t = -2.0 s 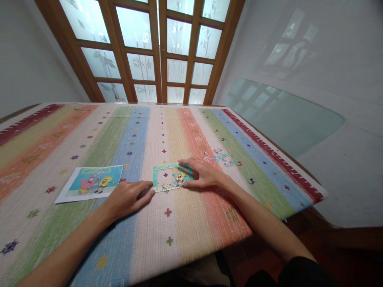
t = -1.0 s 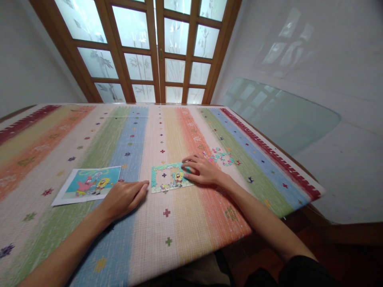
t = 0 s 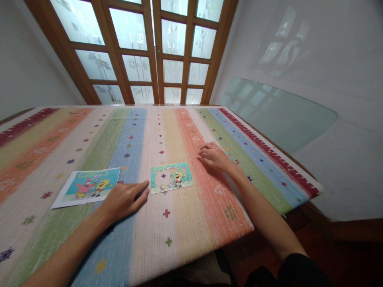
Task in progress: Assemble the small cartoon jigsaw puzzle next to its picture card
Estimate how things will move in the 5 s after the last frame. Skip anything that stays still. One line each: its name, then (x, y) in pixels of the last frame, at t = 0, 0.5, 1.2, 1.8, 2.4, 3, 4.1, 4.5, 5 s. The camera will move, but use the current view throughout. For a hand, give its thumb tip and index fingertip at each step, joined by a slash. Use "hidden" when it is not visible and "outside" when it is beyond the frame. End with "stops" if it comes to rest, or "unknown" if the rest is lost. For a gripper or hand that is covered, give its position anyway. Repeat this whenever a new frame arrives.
turquoise puzzle piece: hidden hidden hidden hidden (223, 154) (217, 151) (186, 162) (184, 168) (184, 171)
right hand: (199, 157)/(197, 158) (209, 160)/(209, 159) (229, 154)/(219, 153) (238, 154)/(227, 153) (222, 155)/(221, 155) (219, 152)/(216, 150) (184, 163)/(186, 161) (183, 169)/(185, 168) (184, 173)/(185, 173)

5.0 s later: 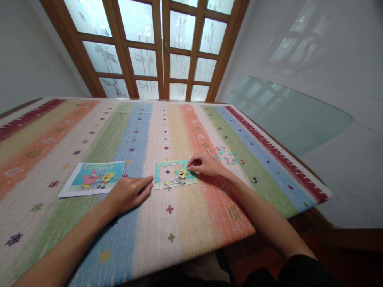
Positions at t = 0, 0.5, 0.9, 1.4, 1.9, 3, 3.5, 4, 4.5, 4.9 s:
right hand: (188, 170)/(189, 170) (188, 170)/(189, 172) (189, 173)/(188, 171) (191, 172)/(192, 175) (190, 172)/(191, 175) (190, 173)/(194, 174) (189, 173)/(193, 174) (195, 160)/(203, 168) (194, 168)/(193, 168) (192, 170)/(189, 166)

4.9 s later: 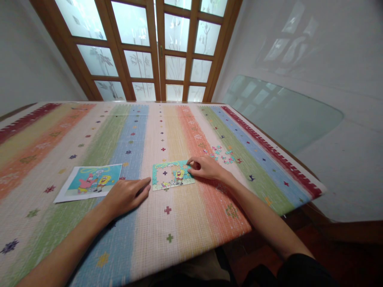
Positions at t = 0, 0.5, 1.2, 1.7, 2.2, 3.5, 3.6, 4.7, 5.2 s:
right hand: (190, 171)/(187, 167) (187, 170)/(185, 167) (190, 163)/(188, 162) (217, 161)/(211, 158) (229, 159)/(226, 157) (228, 155)/(225, 155) (228, 153)/(224, 153) (231, 150)/(223, 149) (241, 152)/(232, 155)

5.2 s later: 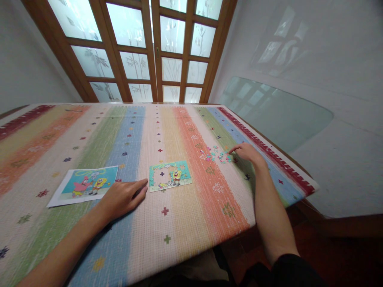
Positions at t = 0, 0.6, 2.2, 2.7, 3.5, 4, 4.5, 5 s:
right hand: (237, 152)/(228, 155) (232, 158)/(233, 158) (235, 149)/(233, 151) (231, 155)/(232, 156) (223, 153)/(223, 154) (222, 157)/(220, 158) (218, 157)/(217, 159) (211, 156)/(208, 158)

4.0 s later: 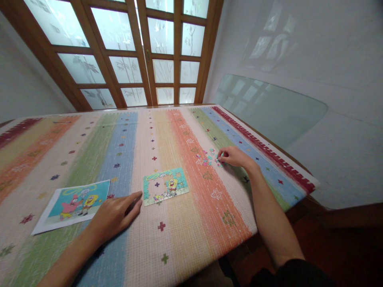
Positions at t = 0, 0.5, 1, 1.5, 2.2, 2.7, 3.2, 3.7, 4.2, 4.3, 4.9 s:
turquoise puzzle piece: hidden hidden hidden hidden hidden hidden (213, 150) (213, 149) (212, 149) (212, 149) (184, 162)
right hand: (220, 159)/(218, 161) (216, 160)/(215, 162) (208, 160)/(205, 162) (208, 156)/(205, 157) (222, 153)/(217, 153) (219, 152)/(212, 151) (218, 152)/(213, 151) (213, 149)/(213, 152) (214, 147)/(213, 152) (214, 148)/(213, 152) (185, 161)/(186, 163)

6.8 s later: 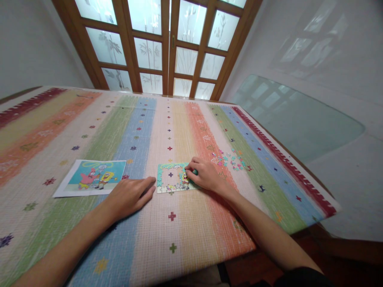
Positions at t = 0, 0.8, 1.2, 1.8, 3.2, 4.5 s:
turquoise puzzle piece: hidden hidden hidden hidden (214, 160) (192, 169)
right hand: (188, 171)/(188, 175) (192, 173)/(183, 173) (217, 153)/(208, 153) (237, 153)/(232, 153) (216, 158)/(213, 158) (194, 169)/(193, 172)

